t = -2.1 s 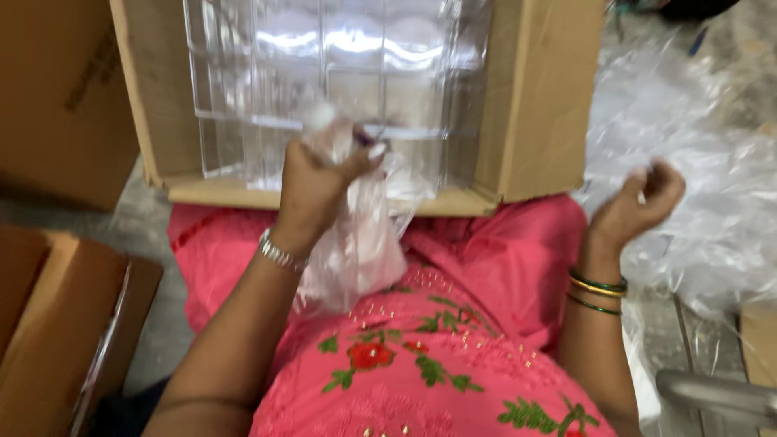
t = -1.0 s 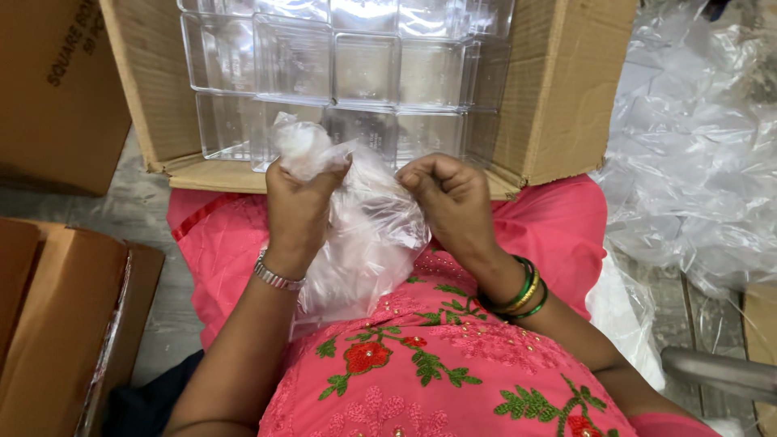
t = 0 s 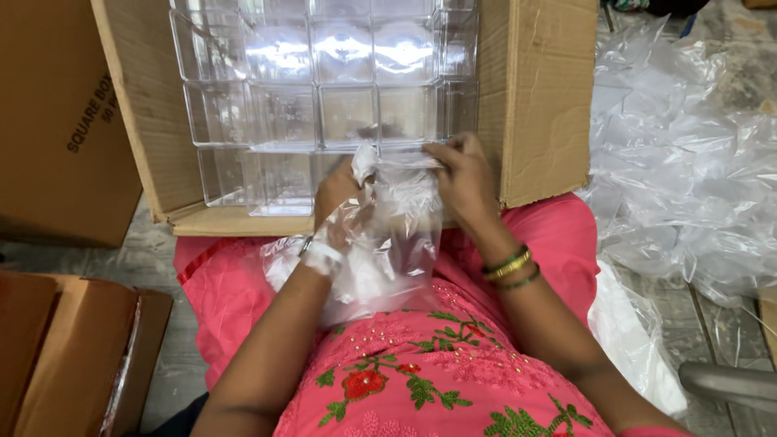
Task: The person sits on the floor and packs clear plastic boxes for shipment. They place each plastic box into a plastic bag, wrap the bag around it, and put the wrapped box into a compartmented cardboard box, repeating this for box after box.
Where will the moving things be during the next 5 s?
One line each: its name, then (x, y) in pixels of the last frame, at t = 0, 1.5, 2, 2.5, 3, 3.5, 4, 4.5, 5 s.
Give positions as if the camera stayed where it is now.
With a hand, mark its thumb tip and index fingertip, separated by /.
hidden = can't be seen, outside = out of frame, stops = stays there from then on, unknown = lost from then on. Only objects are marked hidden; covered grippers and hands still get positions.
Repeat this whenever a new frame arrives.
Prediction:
bundle of clear plastic bags: (352, 249) (302, 324) (318, 332) (339, 342) (339, 269) (329, 273) (328, 281) (286, 264) (300, 273)
clear plastic bag: (398, 218) (642, 208) (643, 191) hidden hidden hidden hidden hidden hidden
clear square plastic box: (407, 182) (642, 211) (643, 195) hidden hidden hidden hidden hidden hidden
clear plastic bag: hidden hidden hidden hidden hidden (362, 247) (367, 250) (315, 201) (317, 190)
left hand: (377, 189)/(363, 182) (226, 379)/(243, 354) unknown
right hand: (437, 173)/(428, 149) (680, 209)/(674, 205) (658, 201)/(646, 232) (653, 186)/(682, 168) (369, 220)/(367, 208) (405, 197)/(408, 189) (422, 193)/(414, 198) (397, 158)/(404, 151) (381, 170)/(360, 144)

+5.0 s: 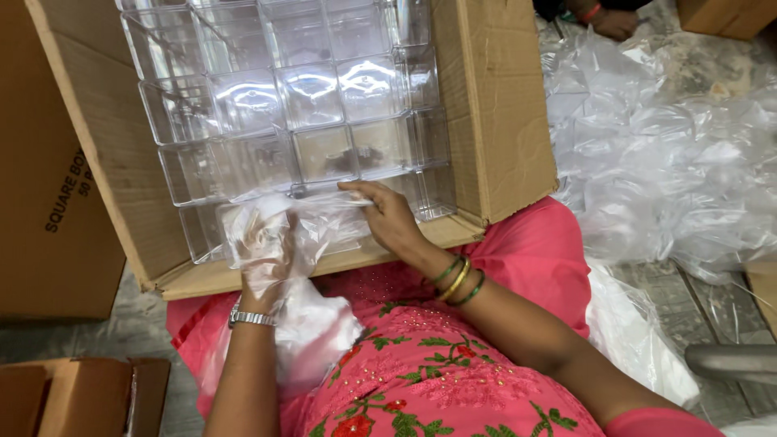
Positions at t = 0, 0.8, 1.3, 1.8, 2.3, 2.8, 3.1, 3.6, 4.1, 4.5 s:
bundle of clear plastic bags: (297, 316) (326, 309) (329, 317) (321, 324) (326, 313) (310, 324) (300, 327) (308, 323) (307, 331) (291, 334)
clear plastic bag: (303, 231) (388, 300) (549, 166) (609, 168) hidden hidden hidden hidden hidden hidden
clear square plastic box: (334, 212) (390, 244) (555, 175) (608, 171) hidden hidden hidden hidden hidden hidden
clear plastic bag: hidden hidden hidden hidden hidden hidden (326, 294) (335, 290) (340, 308) (328, 321)
left hand: (278, 226)/(273, 214) (358, 234)/(356, 231) (365, 256)/(350, 236) (322, 250)/(329, 257) (331, 252)/(319, 242) (294, 268)/(290, 259) (281, 269)/(268, 258) (297, 264)/(290, 261) (284, 268)/(280, 264) (246, 287)/(264, 284)
right hand: (364, 203)/(340, 181) (402, 235)/(376, 225) (593, 181)/(587, 165) (590, 170)/(638, 193) (408, 242)/(408, 220) (327, 291)/(317, 260) (353, 253)/(355, 248) (363, 248)/(358, 226) (369, 231)/(362, 233) (351, 239)/(347, 253)

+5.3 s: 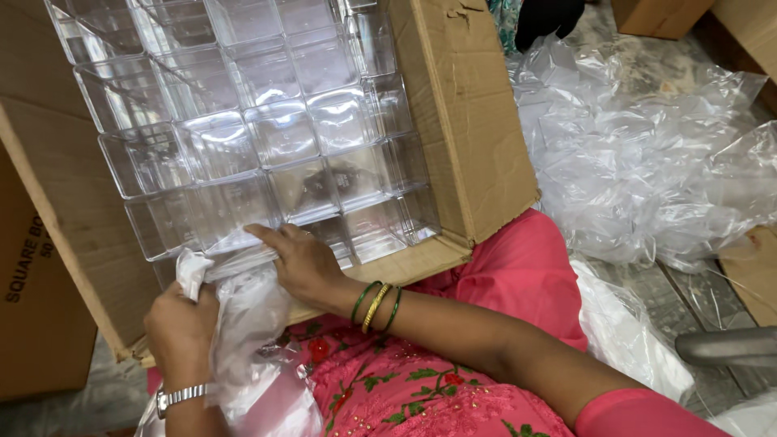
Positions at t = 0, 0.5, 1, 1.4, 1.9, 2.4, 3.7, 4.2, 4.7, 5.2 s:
bundle of clear plastic bags: (249, 376) (264, 359) (308, 371) (315, 363) (327, 332) (329, 340) (250, 346) (252, 324) (276, 350) (307, 353)
clear plastic bag: (253, 303) (284, 293) (418, 312) (479, 269) (605, 168) hidden hidden hidden hidden hidden
clear square plastic box: (243, 267) (273, 268) (402, 288) (488, 259) (606, 170) hidden hidden hidden hidden hidden
clear plastic bag: hidden hidden hidden hidden hidden hidden (290, 310) (251, 230) (341, 290) (475, 273)
clear square plastic box: hidden hidden hidden hidden hidden hidden (228, 216) (244, 207) (343, 253) (482, 276)
left hand: (207, 286)/(197, 286) (224, 269)/(229, 272) (336, 279)/(338, 272) (376, 277)/(372, 267) (271, 259)/(293, 229) (257, 276)/(290, 226) (200, 307)/(206, 294) (211, 219)/(213, 233) (291, 252)/(293, 255) (352, 254)/(347, 258)
right hand: (281, 259)/(249, 224) (318, 237)/(302, 213) (388, 305)/(367, 277) (482, 249)/(478, 213) (605, 158)/(645, 160) (366, 283)/(364, 271) (346, 202)/(335, 204) (274, 189)/(258, 170) (360, 211)/(327, 222) (477, 249)/(453, 231)

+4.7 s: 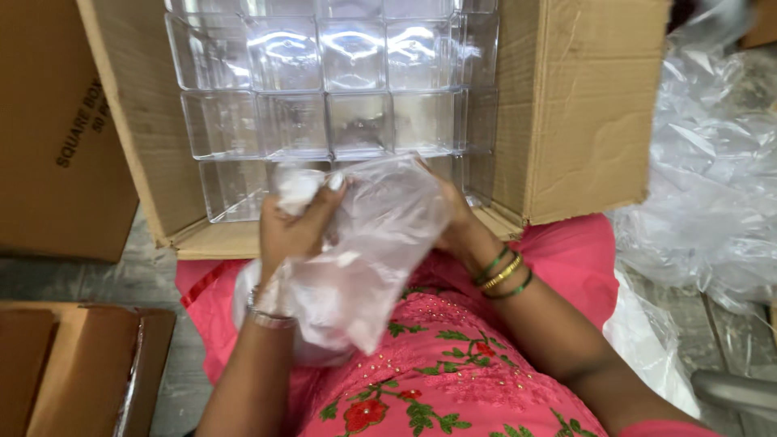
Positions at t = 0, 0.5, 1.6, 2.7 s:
bundle of clear plastic bags: (303, 279) (329, 289) (226, 194) (203, 140)
clear plastic bag: (376, 237) (522, 255) hidden hidden
clear square plastic box: (388, 200) (536, 260) hidden hidden
left hand: (337, 186)/(337, 190) (395, 203)/(388, 207) (222, 73)/(218, 93) (214, 68)/(194, 70)
right hand: (413, 161)/(376, 165) (533, 230)/(510, 206) (642, 97)/(642, 83) (450, 30)/outside

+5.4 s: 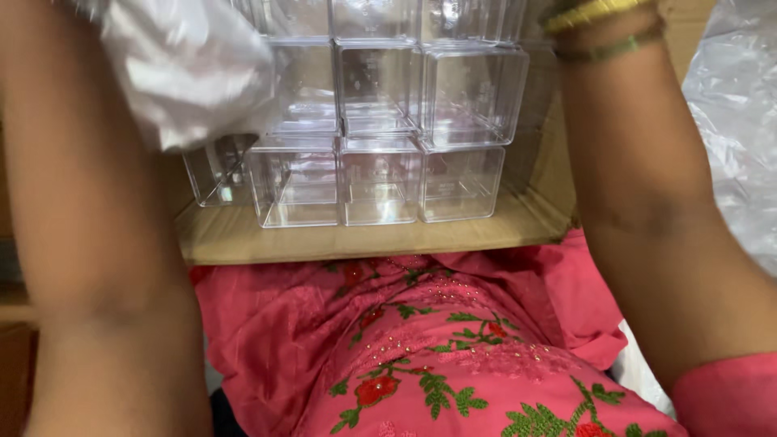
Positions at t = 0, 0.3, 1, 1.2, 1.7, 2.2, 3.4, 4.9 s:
bundle of clear plastic bags: hidden (223, 155) (281, 344) (344, 398) (394, 356) (396, 354) (376, 279) (386, 267)
stack of clear plastic boxes: hidden (371, 51) outside stops
clear square plastic box: hidden hidden (439, 155) (443, 157) (479, 239) hidden hidden hidden
clear plastic bag: hidden hidden hidden hidden hidden (426, 326) (468, 324) outside

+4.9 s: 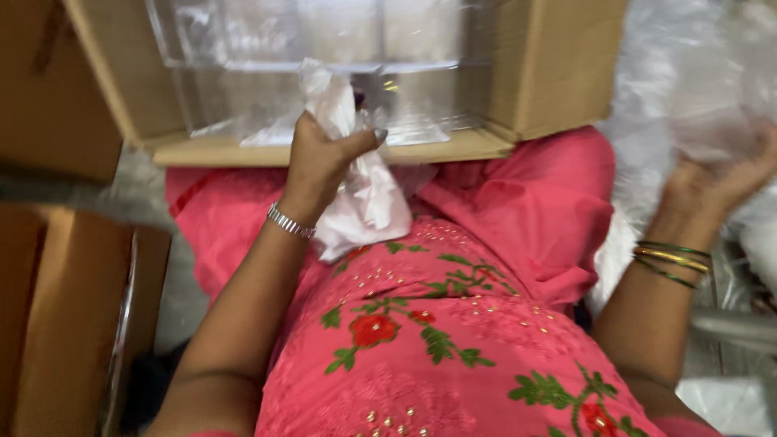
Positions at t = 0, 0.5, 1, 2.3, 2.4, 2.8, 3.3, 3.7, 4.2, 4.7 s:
bundle of clear plastic bags: (358, 182) (357, 183) (355, 182) (364, 148) (366, 151) (375, 146) (374, 184) (391, 188) (354, 191) (361, 160)
clear plastic bag: (716, 109) (670, 113) (670, 113) (670, 113) (670, 113) hidden hidden hidden hidden hidden
clear square plastic box: (716, 119) (668, 121) stops
clear plastic bag: hidden hidden (374, 169) (416, 70) (414, 73) (427, 66) (463, 159) (545, 183) (743, 123) hidden
clear square plastic box: (419, 30) (419, 30) (419, 30) (419, 30) (415, 24) (433, 6) (456, 109) (556, 184) (743, 126) hidden
left hand: (374, 126)/(367, 110) (353, 115)/(355, 81) (372, 132)/(360, 109) (371, 20)/(357, 33) (369, 20)/(356, 30) outside (393, 75)/(395, 79) (427, 130)/(416, 126) (337, 110)/(352, 113) (347, 61)/(334, 67)
right hand: (737, 116)/(740, 110) (718, 136)/(726, 132) (378, 145)/(373, 137) outside (452, 1)/outside (493, 20)/outside (477, 125)/(451, 101) (563, 155)/(556, 131) (752, 134)/outside (429, 128)/(422, 129)

